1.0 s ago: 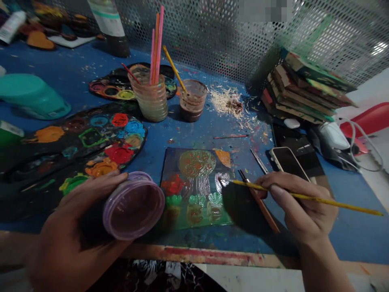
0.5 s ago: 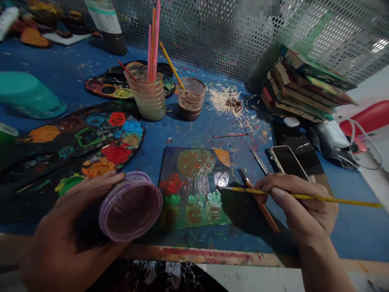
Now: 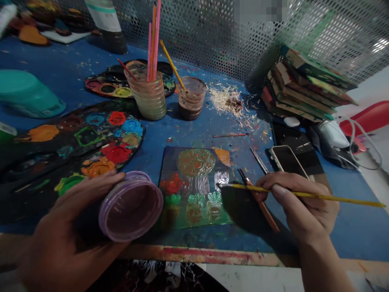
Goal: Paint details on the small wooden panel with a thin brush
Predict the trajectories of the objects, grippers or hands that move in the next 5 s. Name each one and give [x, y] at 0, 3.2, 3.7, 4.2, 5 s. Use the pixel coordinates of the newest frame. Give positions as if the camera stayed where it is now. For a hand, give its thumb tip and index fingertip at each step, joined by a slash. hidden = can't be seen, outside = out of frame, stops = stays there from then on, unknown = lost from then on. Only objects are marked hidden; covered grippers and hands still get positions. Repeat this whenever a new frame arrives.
thin yellow paintbrush: [302, 195] [290, 193] [295, 191] [300, 190] [151, 196]
right hand: [271, 188]/[264, 192] [269, 185]/[261, 195] [268, 184]/[260, 192] [276, 182]/[268, 189] [130, 225]/[130, 208]

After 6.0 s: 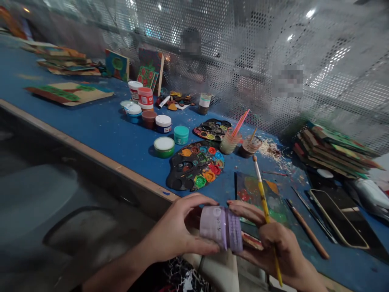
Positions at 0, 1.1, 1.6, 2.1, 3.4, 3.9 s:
thin yellow paintbrush: [267, 219] hidden [304, 133] [268, 129] [270, 122] [383, 172]
purple paint jar: [215, 226] [146, 136] [144, 132] stops
purple jar lid: [235, 231] [146, 129] [144, 125] stops
left hand: [222, 252]/[221, 208] [150, 135]/[139, 132] [163, 180]/[155, 181] [179, 209]/[182, 212] [228, 208]/[226, 212] [228, 206]/[226, 212]

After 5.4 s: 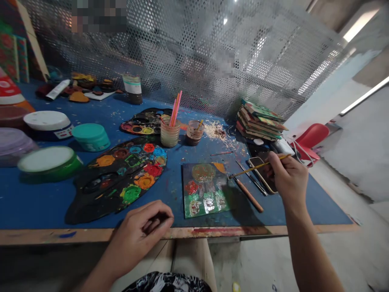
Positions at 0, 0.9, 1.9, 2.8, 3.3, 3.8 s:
thin yellow paintbrush: [260, 165] [256, 170] [254, 175] [257, 175] [259, 181] [256, 176]
right hand: [267, 153]/[266, 163] [263, 156]/[262, 166] [264, 161]/[261, 172] [248, 171]/[246, 178] [254, 175]/[252, 182] [249, 171]/[246, 178]

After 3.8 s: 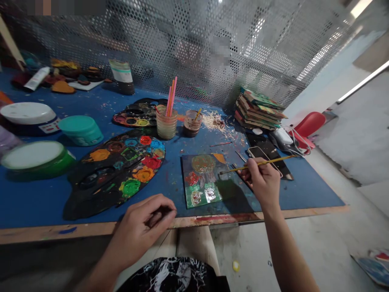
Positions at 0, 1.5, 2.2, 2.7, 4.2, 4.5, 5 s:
thin yellow paintbrush: [256, 165] [249, 167] [250, 157] [248, 156] [288, 172] [214, 130] [158, 119]
left hand: [171, 211]/[171, 215] [172, 210]/[172, 217] [171, 211]/[172, 216] [172, 211]/[172, 218] [172, 214]/[173, 221] [172, 221]/[174, 225] [172, 226]/[176, 227]
right hand: [249, 160]/[246, 167] [240, 162]/[237, 171] [242, 154]/[240, 163] [241, 152]/[239, 161] [274, 162]/[268, 168] [195, 128]/[197, 137] [147, 121]/[158, 133]

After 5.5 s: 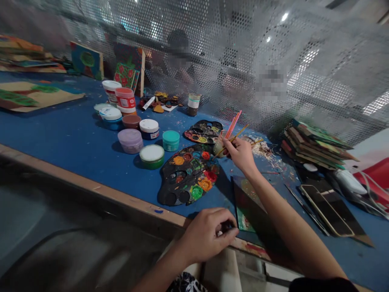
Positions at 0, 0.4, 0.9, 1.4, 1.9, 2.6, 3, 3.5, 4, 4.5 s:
thin yellow paintbrush: [231, 142] [332, 172] [331, 197] [326, 197] [326, 197] [310, 198] [332, 204] [318, 201] [319, 213] [332, 216]
left hand: [232, 231]/[235, 234] [232, 224]/[233, 231] [236, 220]/[233, 229] stops
right hand: [224, 138]/[227, 149] [319, 162]/[311, 171] [318, 187]/[312, 197] [318, 186]/[311, 195] [318, 188]/[311, 195] [311, 190]/[304, 198] [318, 195]/[310, 203] [314, 195]/[307, 203] [317, 203]/[307, 210] [321, 205]/[311, 211]

